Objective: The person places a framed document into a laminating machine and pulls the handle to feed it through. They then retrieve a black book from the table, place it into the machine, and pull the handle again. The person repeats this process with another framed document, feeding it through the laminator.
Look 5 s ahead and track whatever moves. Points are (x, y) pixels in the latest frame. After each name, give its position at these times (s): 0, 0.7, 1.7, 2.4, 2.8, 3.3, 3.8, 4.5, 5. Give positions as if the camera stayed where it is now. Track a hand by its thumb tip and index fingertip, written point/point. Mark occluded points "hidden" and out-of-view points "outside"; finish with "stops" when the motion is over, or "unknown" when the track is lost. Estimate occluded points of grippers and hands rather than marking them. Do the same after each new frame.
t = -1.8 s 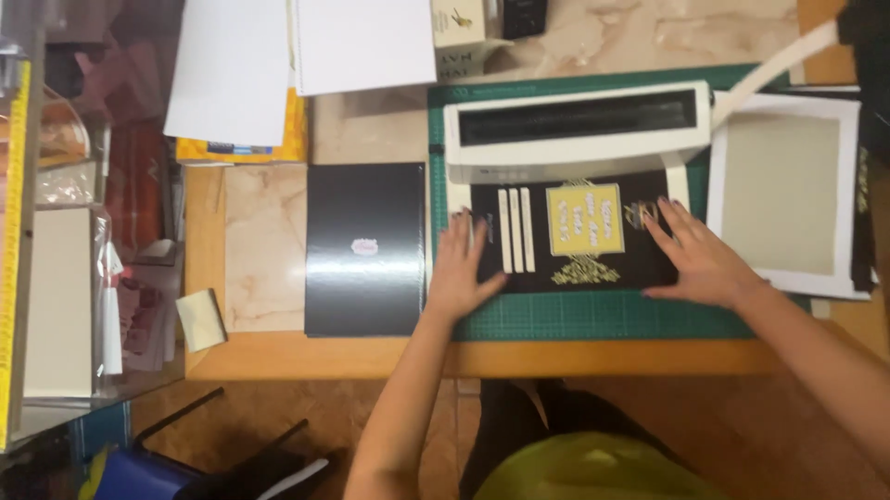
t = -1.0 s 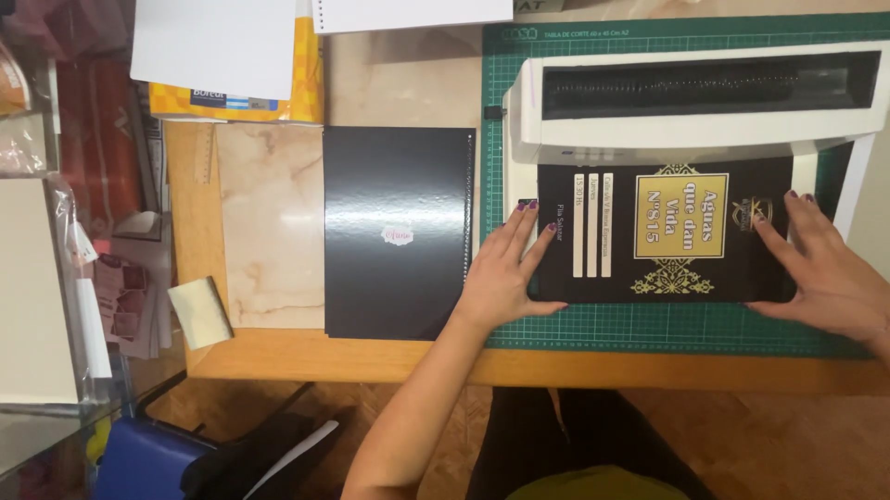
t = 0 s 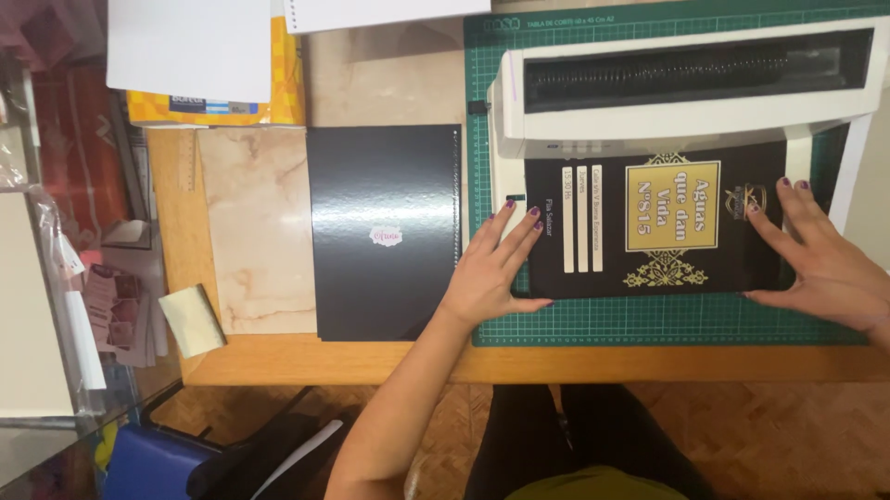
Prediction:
white machine lever with black grip: outside outside outside outside outside outside outside outside (831, 221)
left hand: (555, 304)/(540, 226) (556, 298)/(543, 225) (568, 298)/(551, 214) (710, 152)/(743, 28) (714, 143)/(726, 29) (710, 141)/(721, 26) (704, 147)/(721, 33) (712, 148)/(726, 35) (708, 149)/(724, 45)

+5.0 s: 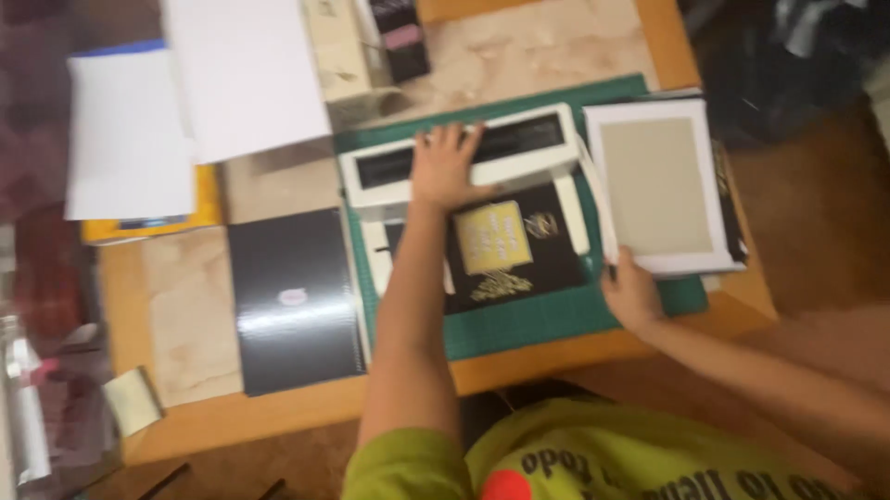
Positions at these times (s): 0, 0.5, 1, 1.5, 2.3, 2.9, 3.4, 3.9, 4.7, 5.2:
black cover board with gold 'Aguas que dan Vida' label: (487, 244) (487, 244) (487, 244) (483, 252) (484, 266) (447, 238) (323, 244) (303, 292) (300, 299) (298, 303)
white machine lever with black grip: (605, 229) (644, 140) (619, 77) stops
left hand: (496, 195)/(479, 132) (499, 192)/(501, 138) (500, 189)/(498, 134) (492, 288)/(493, 246) (466, 333)/(478, 287) (395, 314)/(407, 298) (271, 290)/(250, 277) (253, 320)/(228, 311) (319, 313)/(271, 300) (332, 303)/(286, 287)
right hand: (604, 279)/(609, 266) (661, 188)/(645, 158) (652, 93)/(657, 77) (509, 282)/(501, 251) (518, 325)/(494, 291) (556, 245)/(579, 178) (395, 265)/(394, 253) (353, 308)/(362, 307) (398, 316)/(397, 313) (462, 288)/(457, 287)

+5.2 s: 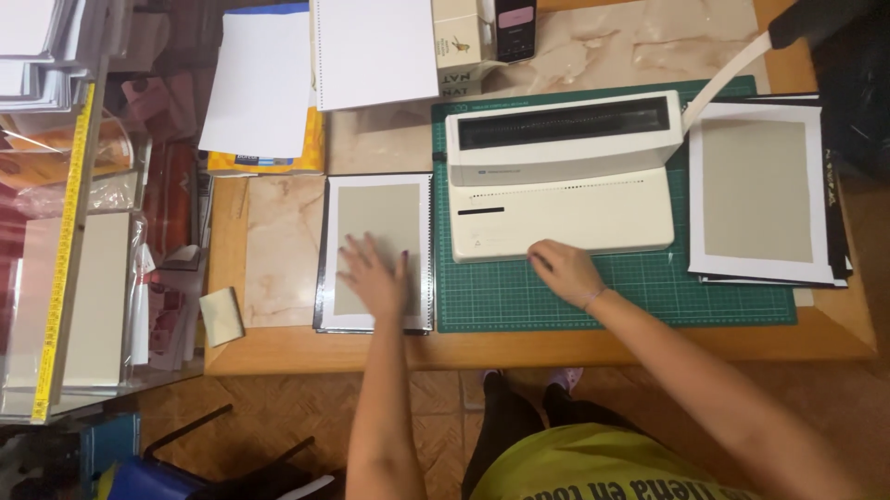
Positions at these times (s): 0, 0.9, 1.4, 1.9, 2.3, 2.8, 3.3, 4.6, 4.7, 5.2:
black cover board with pink logo and grey inner side: (758, 192) (746, 191) (719, 224) (591, 223) (568, 217) (553, 259) (564, 228) stops
left hand: (407, 255)/(369, 233) (686, 257)/(675, 228) (628, 225)/(632, 209) (525, 243)/(547, 242) (463, 214)/(468, 216) (461, 209)/(448, 206) (534, 263)/(531, 223) (499, 301)/(497, 231) (498, 301)/(490, 230) (498, 295)/(483, 227)
right hand: (534, 259)/(529, 258) (746, 228)/(775, 209) (798, 210)/(831, 186) (834, 148)/(751, 140) (725, 155)/(670, 183) (647, 276)/(648, 244) (649, 262)/(659, 231) (656, 295)/(636, 226) stops

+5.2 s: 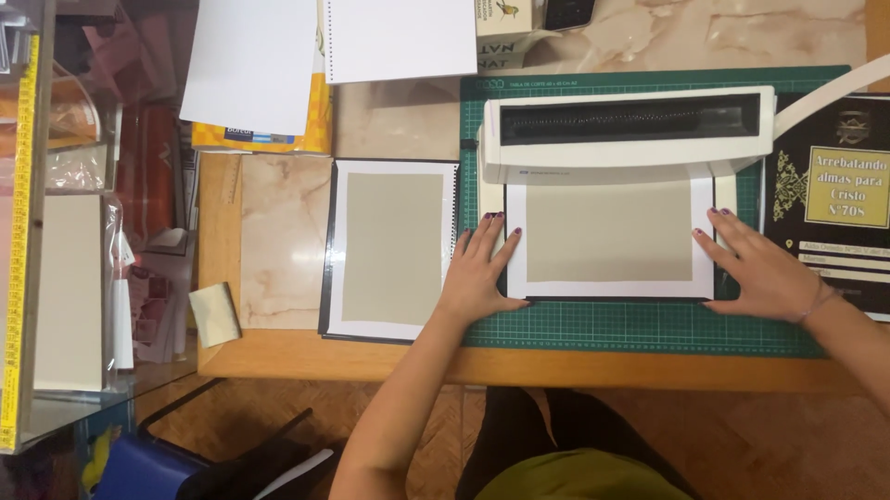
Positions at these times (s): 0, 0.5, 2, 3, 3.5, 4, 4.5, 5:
right hand: (705, 308)/(694, 230) (730, 259)/(721, 236) (694, 302)/(693, 240) (687, 267)/(718, 215) (689, 268)/(716, 216) (686, 268)/(714, 214) (686, 268)/(713, 214) (670, 285)/(715, 217)

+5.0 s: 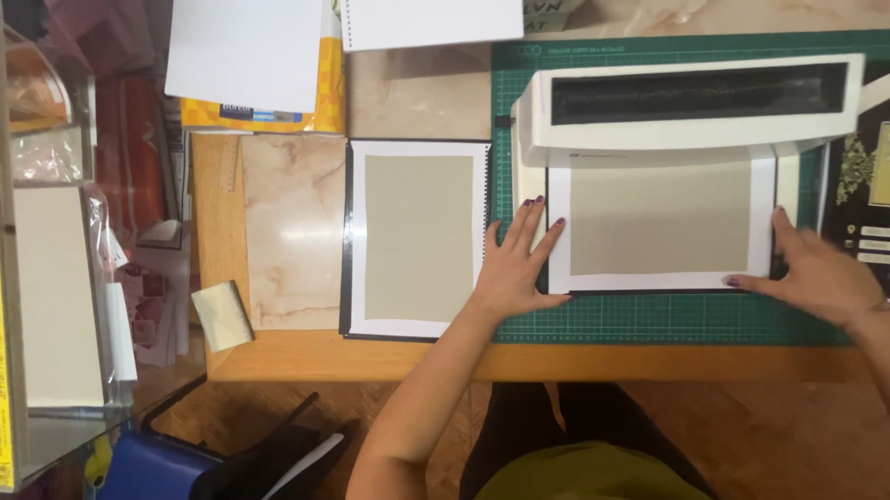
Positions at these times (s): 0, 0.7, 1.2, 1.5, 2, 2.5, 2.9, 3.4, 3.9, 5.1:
black cover board with pink logo and grey inner side: (661, 215) (662, 217) (685, 229) (657, 228) (660, 221) stops
white machine lever with black grip: (875, 92) (875, 92) outside outside outside outside outside outside outside (813, 223)
left hand: (570, 299)/(562, 220) (566, 301)/(565, 221) (711, 233)/(725, 195) (704, 299)/(744, 239) (709, 298)/(743, 234) (721, 177)/(755, 150) (695, 150)/(727, 80) (693, 153)/(725, 83) (700, 157)/(724, 82) (701, 160)/(728, 89)
right hand: (730, 279)/(779, 204) (741, 296)/(741, 217) outside outside outside outside outside outside outside (789, 297)/(783, 281)

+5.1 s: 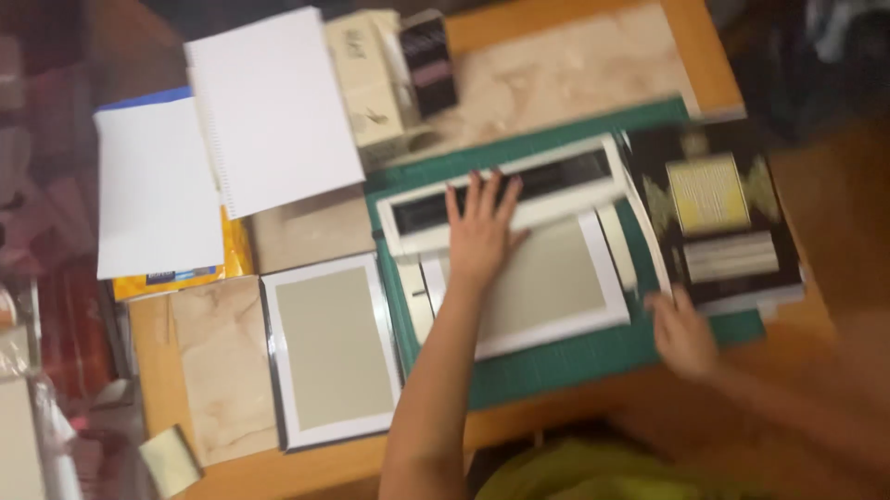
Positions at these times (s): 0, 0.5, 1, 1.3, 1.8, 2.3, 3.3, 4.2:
black cover board with pink logo and grey inner side: (527, 282) (526, 289) (526, 283) (529, 281) (525, 278) (527, 295) (423, 250) (347, 330)
white machine lever with black grip: (656, 260) (680, 257) (705, 165) (698, 131) (672, 111) stops
left hand: (533, 236)/(527, 184) (572, 289)/(584, 252) (585, 297)/(567, 253) (594, 314)/(567, 256) (549, 341)/(559, 293) (547, 363)/(563, 320) (361, 272)/(348, 257) (299, 345)/(271, 330)
right hand: (663, 325)/(653, 313) (681, 321)/(683, 256) (736, 216)/(694, 166) (753, 162)/(686, 133) (628, 256)/(620, 242) (603, 283)/(606, 262) (531, 262)/(518, 254) (400, 357)/(405, 354)

